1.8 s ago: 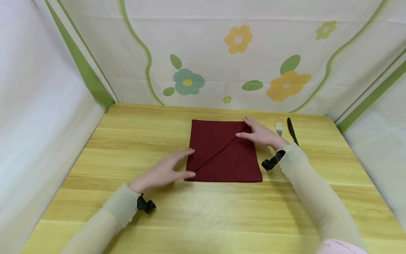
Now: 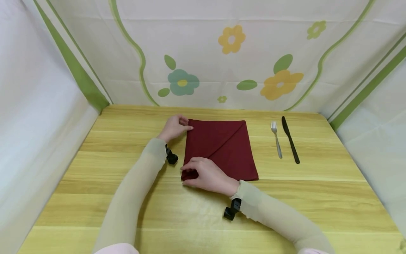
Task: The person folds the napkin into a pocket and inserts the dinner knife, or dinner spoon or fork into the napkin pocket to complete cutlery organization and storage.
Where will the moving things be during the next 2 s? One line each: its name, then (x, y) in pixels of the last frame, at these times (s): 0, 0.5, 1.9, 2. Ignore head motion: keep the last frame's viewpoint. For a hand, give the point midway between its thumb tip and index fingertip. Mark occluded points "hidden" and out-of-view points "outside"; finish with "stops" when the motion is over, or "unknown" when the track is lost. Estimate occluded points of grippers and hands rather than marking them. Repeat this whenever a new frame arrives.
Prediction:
dark red cloth napkin: (219, 149) (219, 149) (213, 145) (211, 144)
left hand: (190, 124) (190, 124) (184, 116) (182, 114)

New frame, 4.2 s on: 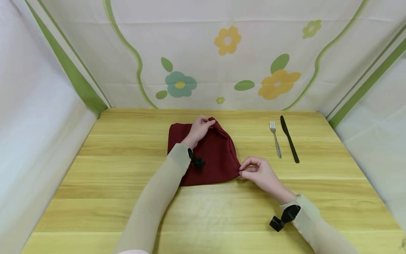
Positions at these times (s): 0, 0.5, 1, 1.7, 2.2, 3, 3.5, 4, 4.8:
left hand: (212, 122) (224, 128) (226, 131) (177, 122) (180, 126) (175, 119) (177, 136) (179, 159) (176, 181)
right hand: (241, 173) (241, 167) (243, 171) (235, 124) (226, 122) (231, 119) (234, 133) (238, 153) (241, 178)

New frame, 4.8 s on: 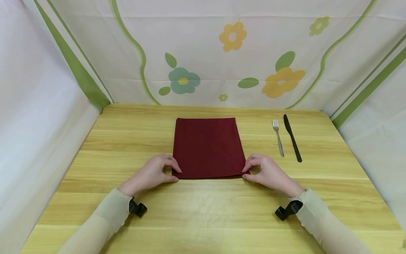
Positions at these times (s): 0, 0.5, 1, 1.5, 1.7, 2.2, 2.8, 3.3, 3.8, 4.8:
dark red cloth napkin: (208, 148) (209, 148) (210, 148) (209, 149) (209, 149) (209, 149) (209, 149) (210, 150) (212, 149) (217, 149)
left hand: (179, 178) (178, 180) (182, 171) (182, 131) (183, 121) (182, 117) (185, 121) (181, 123) (174, 134) (182, 175)
right hand: (243, 176) (247, 179) (248, 172) (248, 166) (247, 167) (246, 168) (247, 171) (251, 169) (256, 153) (243, 118)

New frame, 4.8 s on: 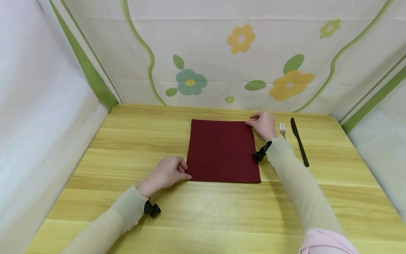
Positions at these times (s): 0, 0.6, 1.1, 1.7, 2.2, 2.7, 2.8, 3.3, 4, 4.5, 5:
left hand: (188, 175) (185, 143) (191, 120) (195, 120) (194, 121) (193, 119) (193, 119) (190, 120) (192, 145) (193, 174) (190, 176)
right hand: (249, 120) (253, 118) (255, 139) (258, 164) (257, 168) (257, 168) (257, 168) (258, 165) (254, 164) (254, 170) (253, 177)

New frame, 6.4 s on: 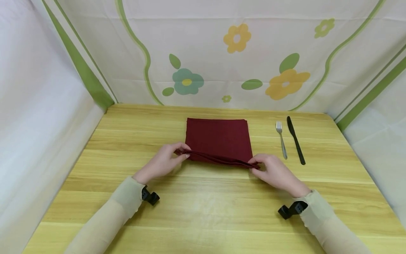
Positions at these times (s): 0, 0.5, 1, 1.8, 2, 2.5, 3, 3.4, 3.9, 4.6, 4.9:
left hand: (189, 155) (185, 154) (186, 155) (185, 150) (184, 148) (183, 143) (185, 140) stops
right hand: (250, 169) (251, 161) (250, 162) (250, 153) (250, 152) (252, 149) (247, 144) (245, 145) (246, 143) (247, 138) (246, 135)

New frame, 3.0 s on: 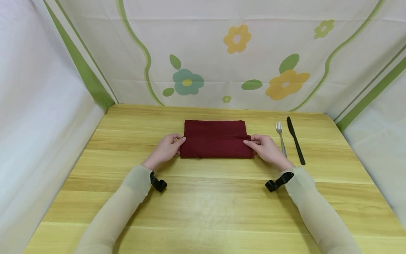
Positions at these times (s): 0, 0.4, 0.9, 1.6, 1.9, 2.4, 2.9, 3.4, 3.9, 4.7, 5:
left hand: (185, 141) (185, 139) (189, 141) (188, 143) (188, 140) (188, 135) (188, 134) (197, 157) (198, 159) (202, 164) unknown
right hand: (247, 145) (245, 146) (246, 143) (247, 139) (246, 135) (244, 135) (243, 136) (240, 141) (243, 143) (240, 134) (219, 158)

